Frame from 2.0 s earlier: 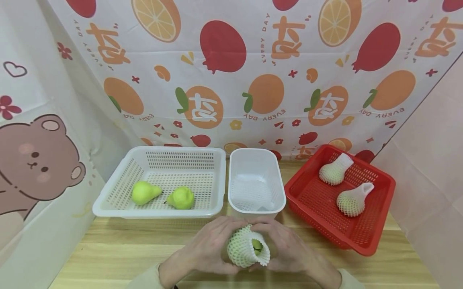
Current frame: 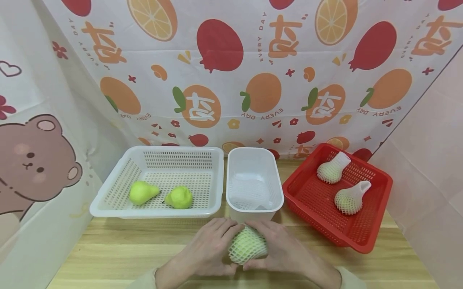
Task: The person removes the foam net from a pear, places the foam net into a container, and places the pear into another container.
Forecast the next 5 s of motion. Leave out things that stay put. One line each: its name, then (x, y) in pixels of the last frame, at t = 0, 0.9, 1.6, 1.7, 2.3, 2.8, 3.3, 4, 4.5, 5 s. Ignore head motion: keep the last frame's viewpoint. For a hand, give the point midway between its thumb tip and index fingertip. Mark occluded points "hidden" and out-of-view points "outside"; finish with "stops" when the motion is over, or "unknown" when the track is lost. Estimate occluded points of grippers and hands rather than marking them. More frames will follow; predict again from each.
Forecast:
green pear: (246, 245) (251, 241) (252, 240) (252, 239) (247, 243) (244, 243) (242, 243) (226, 231) (202, 207) (192, 194)
white foam net: (248, 245) (253, 241) (254, 240) (254, 239) (250, 243) (250, 243) (251, 242) (257, 237) (269, 237) (279, 237)
left hand: (228, 247) (231, 245) (223, 241) (223, 242) (225, 243) (224, 245) (226, 244) (208, 230) (185, 206) (177, 195)
right hand: (230, 245) (233, 244) (235, 242) (235, 242) (231, 244) (232, 246) (232, 244) (242, 240) (255, 239) (264, 238)

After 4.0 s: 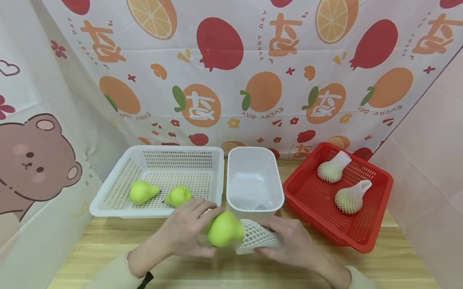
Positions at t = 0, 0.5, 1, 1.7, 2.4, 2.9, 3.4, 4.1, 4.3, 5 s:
green pear: (226, 230) (202, 206) (192, 193) (194, 190) (197, 192) (197, 190) (201, 193) stops
white foam net: (257, 237) (269, 237) (279, 236) (280, 235) (279, 233) (279, 228) (278, 214) (267, 185) (263, 177) (251, 155)
left hand: (208, 229) (185, 206) (177, 194) (179, 190) (182, 192) (181, 191) (180, 196) (184, 205) (185, 209) (186, 221)
right hand: (242, 239) (255, 238) (265, 237) (266, 235) (264, 234) (265, 228) (266, 213) (254, 187) (250, 179) (239, 156)

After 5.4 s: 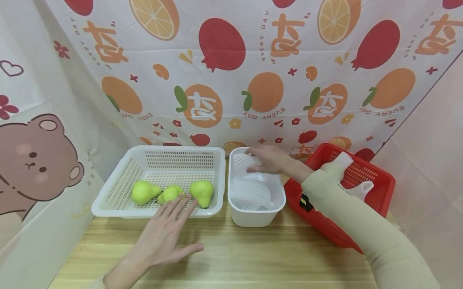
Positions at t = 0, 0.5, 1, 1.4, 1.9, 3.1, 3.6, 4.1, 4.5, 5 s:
white foam net: (247, 163) (250, 178) stops
white foam net: (361, 190) (361, 190) (361, 190) (361, 190) (361, 190) (361, 190) (361, 190) (359, 202) (357, 202) (352, 205)
right hand: (234, 164) (239, 165) (256, 164) (278, 161) (306, 164) (349, 180) (351, 191) (353, 197) (345, 199) (336, 204)

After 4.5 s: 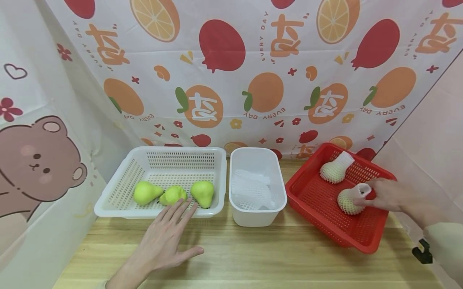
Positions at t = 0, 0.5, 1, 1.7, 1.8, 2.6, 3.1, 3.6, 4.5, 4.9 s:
green pear: (352, 201) (350, 201) (347, 202) (344, 204) (344, 204) (345, 202) (341, 194) (338, 191) (315, 205) (304, 216)
white foam net: (354, 198) (349, 201) (345, 202) (340, 203) (340, 203) (341, 202) (338, 195) (337, 192) (317, 206) (307, 215)
right hand: (347, 199) (338, 203) (337, 205) (332, 206) (332, 206) (333, 203) (330, 196) (326, 193) (301, 209) (290, 219)

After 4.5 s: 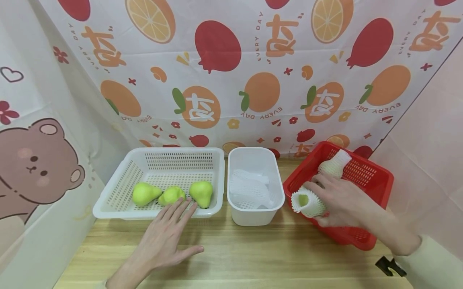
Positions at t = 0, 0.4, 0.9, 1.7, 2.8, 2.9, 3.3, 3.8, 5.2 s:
green pear: (312, 203) (301, 214) (286, 230) (267, 252) (266, 258) (265, 257) (256, 249) (244, 245) (240, 243)
white foam net: (308, 202) (299, 214) (283, 230) (265, 253) (265, 258) (264, 257) (256, 250) (246, 246) (244, 245)
left hand: (188, 226) (189, 226) (189, 227) (191, 229) (196, 230) (197, 231) (208, 239) (225, 248) (226, 243)
right hand: (299, 208) (288, 217) (270, 231) (253, 255) (251, 259) (250, 259) (245, 254) (234, 250) (233, 244)

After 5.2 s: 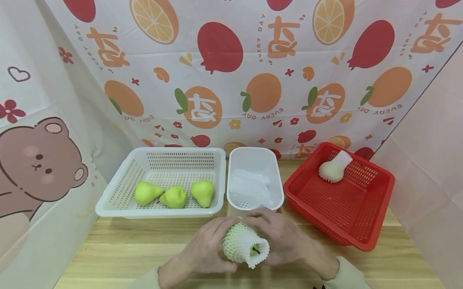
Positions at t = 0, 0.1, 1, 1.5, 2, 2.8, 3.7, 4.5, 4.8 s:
green pear: (240, 242) (240, 242) (240, 234) (242, 233) (242, 232) (249, 229) (250, 231) (245, 237) (241, 235)
white foam net: (245, 244) (244, 243) (247, 234) (244, 233) (244, 232) (249, 229) (251, 231) (247, 237) (250, 233)
left hand: (226, 242) (226, 242) (224, 236) (225, 235) (227, 233) (222, 228) (222, 233) (227, 241) (225, 236)
right hand: (233, 243) (236, 243) (231, 233) (227, 232) (227, 232) (233, 231) (234, 234) (227, 235) (231, 233)

